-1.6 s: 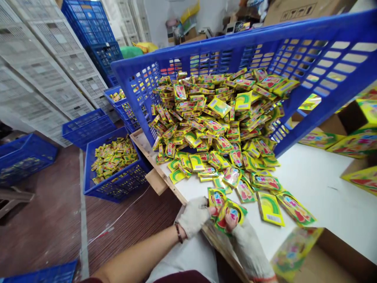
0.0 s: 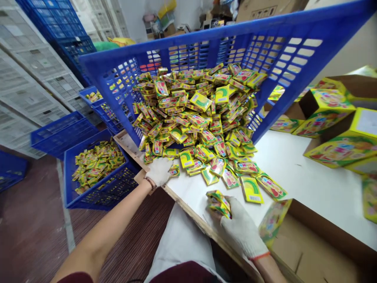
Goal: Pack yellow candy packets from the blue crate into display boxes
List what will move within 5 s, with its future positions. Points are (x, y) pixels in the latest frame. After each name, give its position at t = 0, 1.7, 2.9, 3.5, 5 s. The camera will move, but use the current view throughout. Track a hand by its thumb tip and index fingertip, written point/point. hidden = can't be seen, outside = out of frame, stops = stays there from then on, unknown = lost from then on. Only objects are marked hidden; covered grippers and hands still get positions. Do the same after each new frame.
stack of yellow candy packets: (219, 204) (220, 198) (223, 223) (228, 210) (376, 265)
right hand: (218, 209)/(219, 200) (225, 213)/(218, 192) (237, 243)/(222, 211) (228, 223)/(250, 204) (375, 279)/(316, 233)

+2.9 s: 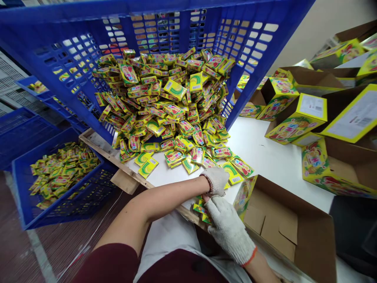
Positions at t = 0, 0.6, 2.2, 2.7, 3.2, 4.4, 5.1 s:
open yellow cardboard display box: (284, 226) (284, 226) (284, 226) (278, 232) (275, 234) (297, 243) (274, 228)
stack of yellow candy packets: (204, 208) (207, 196) (314, 218) (284, 235) (269, 238) (271, 244) (265, 246)
small bunch of yellow candy packets: hidden hidden hidden hidden hidden (256, 185) (311, 269)
left hand: (225, 196)/(226, 183) (200, 172)/(206, 176) (311, 260)/(265, 182) (250, 201)/(248, 197) (258, 227)/(238, 199) (256, 176)/(255, 185) (266, 259)/(271, 236)
right hand: (217, 222)/(202, 197) (208, 206)/(226, 185) (313, 228)/(275, 200) (267, 237)/(259, 226) (261, 226)/(243, 223) (275, 205)/(268, 181) (306, 261)/(308, 262)

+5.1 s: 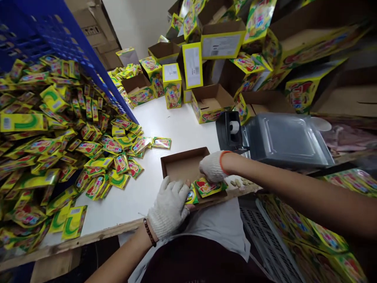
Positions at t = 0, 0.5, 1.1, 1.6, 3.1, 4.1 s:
small bunch of yellow candy packets: (210, 186) (202, 193) (203, 186) stops
stack of yellow candy packets: hidden hidden (156, 143) (161, 148) (164, 142) (158, 135)
left hand: (192, 204)/(190, 185) (191, 200)/(190, 188) (147, 150)/(147, 148) (146, 146)/(146, 144) stops
right hand: (208, 183)/(210, 182) (199, 193)/(191, 185) (161, 145)/(160, 139) (164, 147)/(159, 145) (161, 144)/(161, 141) (157, 129)/(154, 135)

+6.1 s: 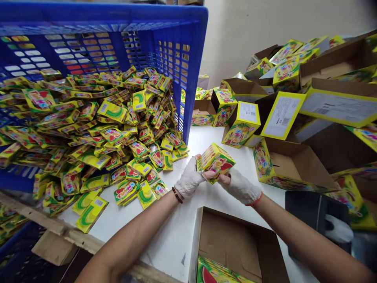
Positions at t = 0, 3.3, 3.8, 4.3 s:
open yellow cardboard display box: (237, 252) (247, 280) (222, 246) (222, 246)
stack of yellow candy packets: (214, 163) (233, 266) (217, 252) (217, 252)
stack of yellow candy packets: hidden hidden (152, 198) (156, 211)
left hand: (216, 171)/(208, 158) (234, 266)/(231, 237) (153, 210)/(151, 202) (118, 197)/(116, 188)
right hand: (219, 173)/(208, 153) (245, 259)/(227, 236) unknown

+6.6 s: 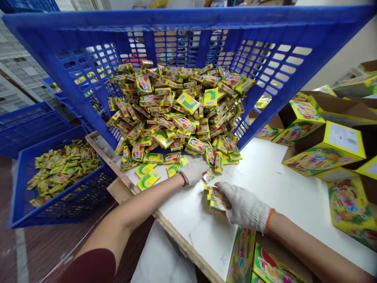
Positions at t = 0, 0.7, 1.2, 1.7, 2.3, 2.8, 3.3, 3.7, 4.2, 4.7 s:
open yellow cardboard display box: (271, 259) (271, 259) (271, 259) (271, 259) outside outside outside outside outside outside
stack of yellow candy packets: (217, 199) (216, 188) (210, 190) (236, 180) (314, 272) (314, 277) outside (307, 269) (293, 255) (291, 257)
left hand: (205, 173)/(207, 175) (199, 167)/(205, 168) (205, 178)/(201, 166) (209, 186)/(211, 182) outside outside outside outside stops
right hand: (222, 210)/(215, 193) (212, 197)/(215, 180) (212, 211)/(209, 172) (242, 194)/(233, 171) outside/(301, 249) outside/(300, 253) outside/(306, 260) (322, 271)/(288, 243) (298, 258)/(272, 235) (294, 258)/(280, 242)

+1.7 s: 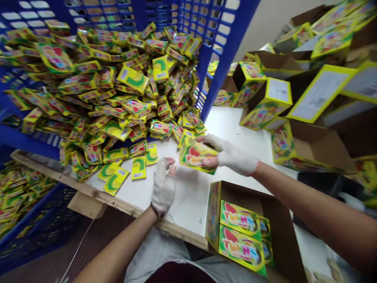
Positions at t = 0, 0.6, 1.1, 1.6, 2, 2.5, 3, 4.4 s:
open yellow cardboard display box: (253, 230) (264, 240) (265, 238) (264, 238) (263, 238) (264, 240) (260, 237) (264, 234)
stack of yellow candy packets: (198, 155) (262, 208) (263, 211) (273, 217) (258, 207) (249, 201) (248, 202) (237, 192)
left hand: (176, 168)/(179, 163) (260, 265)/(252, 232) (259, 264)/(250, 236) (263, 263)/(250, 236) (261, 266)/(252, 230) (261, 265)/(253, 230) (261, 266)/(253, 230) (194, 146)/(186, 139)
right hand: (203, 167)/(196, 146) (280, 222)/(254, 193) (271, 223)/(254, 196) (287, 221)/(258, 200) (267, 206)/(246, 192) (251, 203)/(234, 190) (249, 202)/(241, 192) (260, 200)/(248, 191)

